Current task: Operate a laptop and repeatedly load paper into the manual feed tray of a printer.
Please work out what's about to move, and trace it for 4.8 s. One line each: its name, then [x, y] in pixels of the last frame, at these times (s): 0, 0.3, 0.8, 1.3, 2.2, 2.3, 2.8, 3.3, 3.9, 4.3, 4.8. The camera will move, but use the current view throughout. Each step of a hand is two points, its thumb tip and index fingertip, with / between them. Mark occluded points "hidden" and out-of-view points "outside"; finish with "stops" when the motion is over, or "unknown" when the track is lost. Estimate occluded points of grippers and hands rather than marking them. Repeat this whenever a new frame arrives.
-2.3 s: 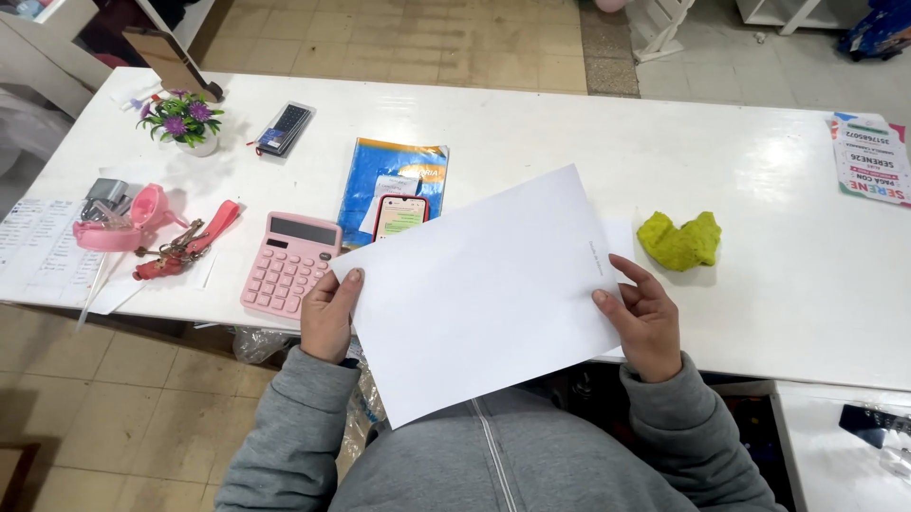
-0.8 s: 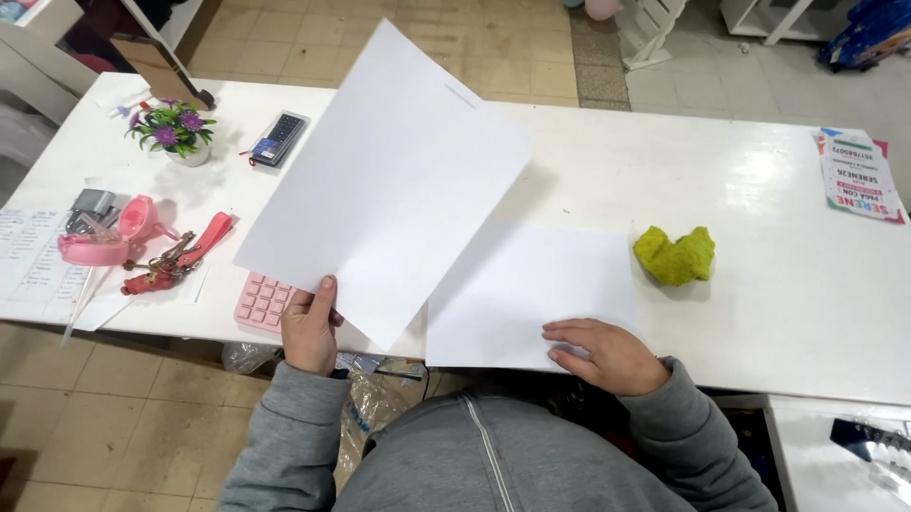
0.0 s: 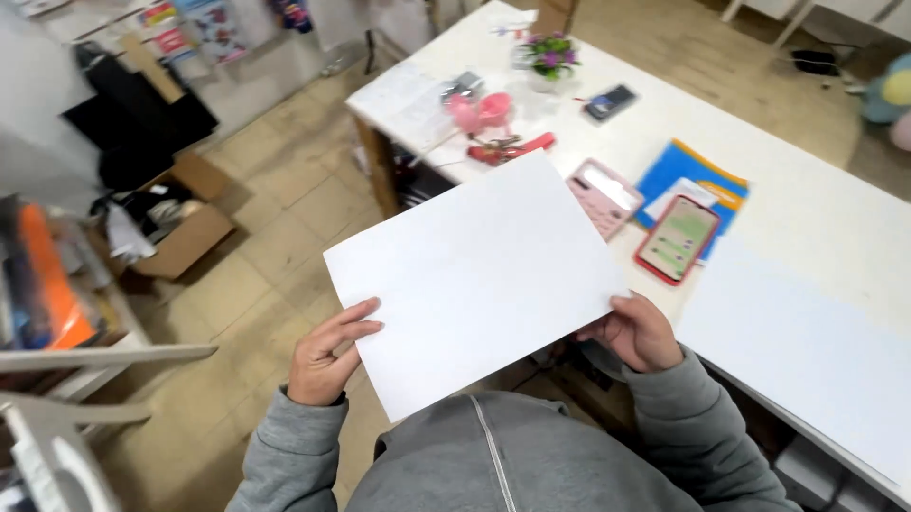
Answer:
white paper sheet: [474, 282] [314, 326] [141, 404] [59, 461] outside outside outside outside outside stops
left hand: [356, 348]/[378, 328] [198, 436]/[157, 405] outside outside outside outside outside outside outside outside/[50, 511] [365, 364]/[366, 350]
right hand: [638, 292]/[595, 279] [424, 318]/[417, 311] [230, 336]/[229, 335] [110, 356]/[110, 354] outside outside outside outside outside [56, 473]/[69, 460] [413, 368]/[416, 349]

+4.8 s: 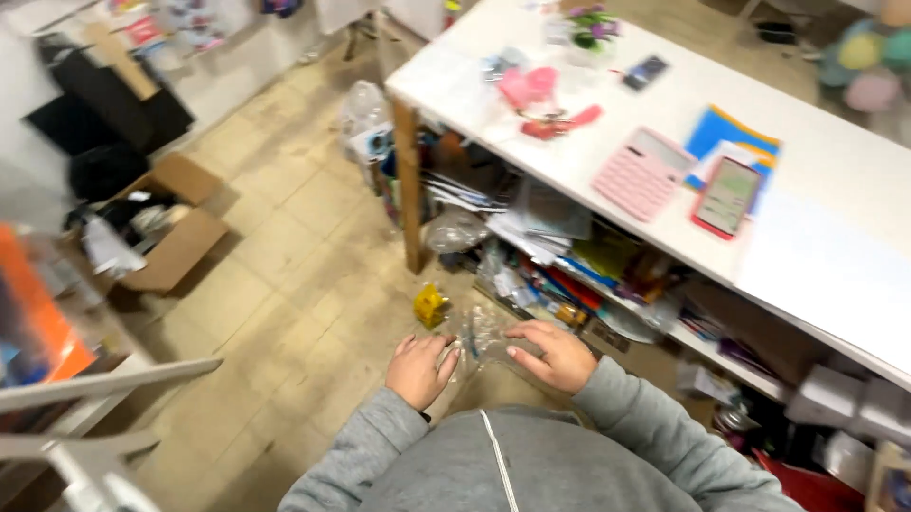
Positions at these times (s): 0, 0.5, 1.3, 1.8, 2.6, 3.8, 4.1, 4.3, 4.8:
white paper sheet: [840, 270] [840, 270] [857, 278] [820, 321] [644, 262] outside outside outside outside
left hand: [457, 354]/[452, 342] [698, 312]/[695, 303] [730, 279]/[725, 277] [715, 293]/[713, 293] [558, 290]/[556, 287] outside outside outside outside
right hand: [515, 353]/[511, 335] [775, 312]/[785, 295] [797, 306]/[802, 310] [768, 346]/[778, 334] [742, 327]/[743, 311] [96, 494]/[93, 489] outside outside outside

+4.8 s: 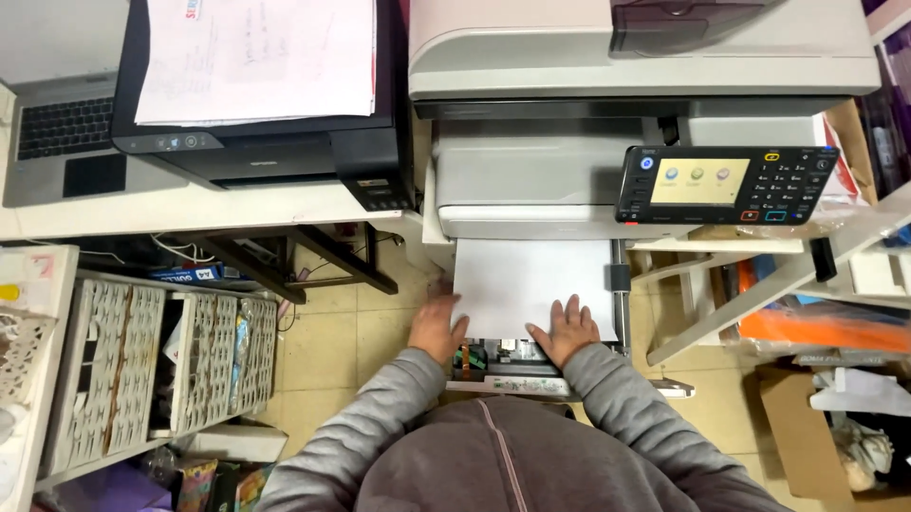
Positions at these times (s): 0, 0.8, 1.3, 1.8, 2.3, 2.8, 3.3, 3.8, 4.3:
left hand: [469, 321]/[457, 299] [488, 362]/[467, 326] [458, 351]/[459, 333] [463, 489]/[476, 476] outside outside outside outside outside
right hand: [527, 326]/[557, 300] [523, 342]/[548, 322] [489, 360]/[506, 330] outside outside outside outside outside outside

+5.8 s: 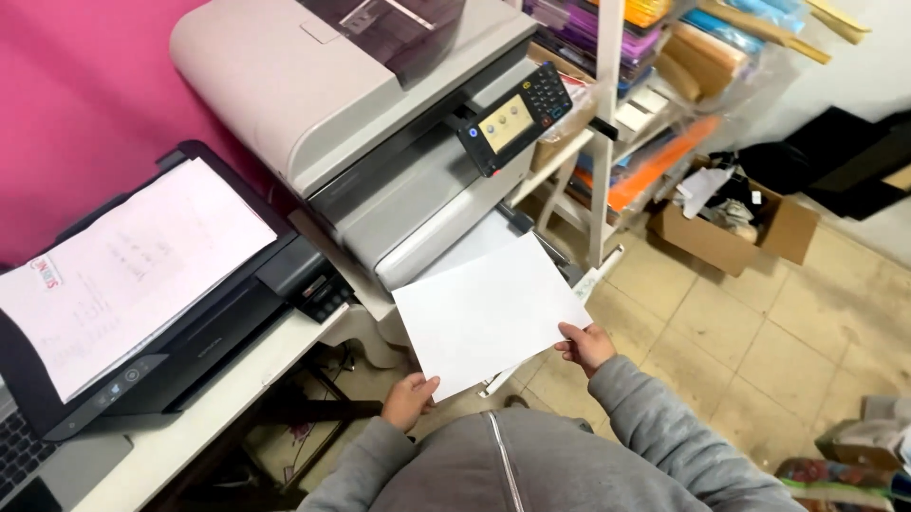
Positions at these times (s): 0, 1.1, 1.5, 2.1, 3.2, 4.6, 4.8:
white paper sheet: [491, 313] [475, 278] stops
left hand: [438, 378]/[439, 382] [472, 347]/[454, 336] [488, 349]/[461, 346] [523, 338]/[516, 327] outside outside outside
right hand: [563, 323]/[559, 322] [534, 263]/[532, 268] [554, 263]/[551, 249] [585, 316]/[571, 311] outside outside outside

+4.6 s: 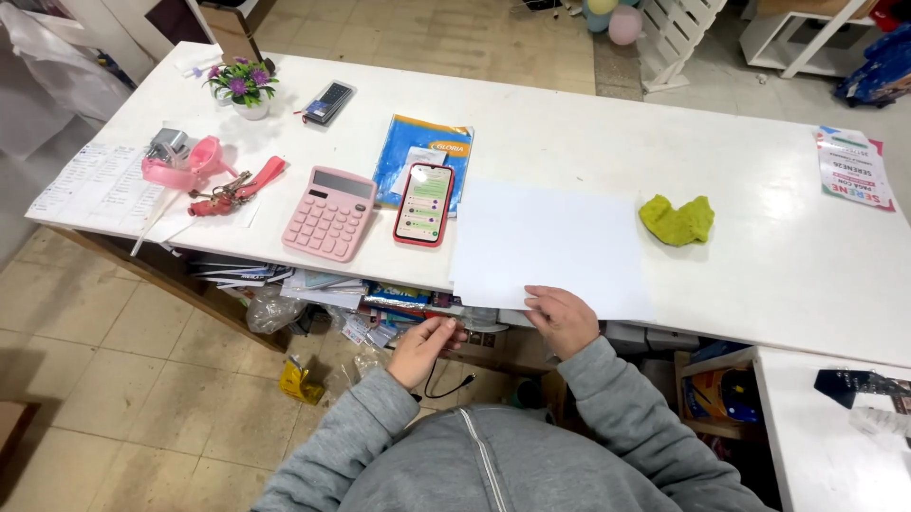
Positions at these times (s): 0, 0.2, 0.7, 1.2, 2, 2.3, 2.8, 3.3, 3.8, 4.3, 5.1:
white paper sheet: [549, 249] [547, 255] [514, 293] [358, 331] outside outside outside outside outside outside outside
left hand: [447, 322]/[461, 328] [440, 320]/[454, 328] [433, 339]/[434, 333] [290, 431]/[300, 418] outside outside outside outside outside outside outside
right hand: [529, 308]/[531, 300] [524, 317]/[523, 305] [488, 390]/[491, 381] [409, 380]/[400, 386] outside outside outside outside outside outside outside

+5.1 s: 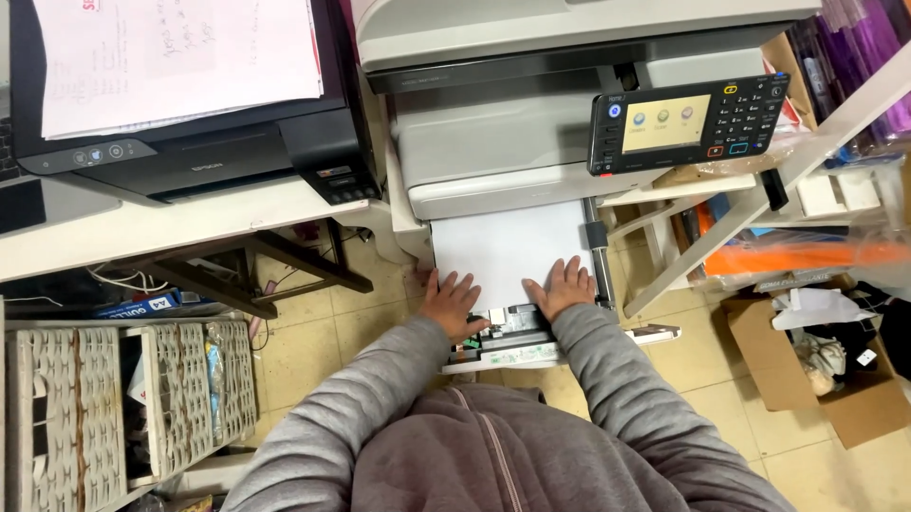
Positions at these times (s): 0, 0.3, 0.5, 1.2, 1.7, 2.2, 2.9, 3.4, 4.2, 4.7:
left hand: [489, 323]/[476, 287] [469, 323]/[457, 292] [420, 334]/[410, 305] [138, 426]/[144, 400] [50, 408]/[58, 390] [3, 490]/[5, 483] outside outside outside outside
right hand: [526, 281]/[562, 257] [522, 291]/[548, 264] [482, 309]/[494, 279] [169, 400]/[171, 371] [62, 378]/[68, 357] [14, 448]/[17, 442] outside outside outside outside

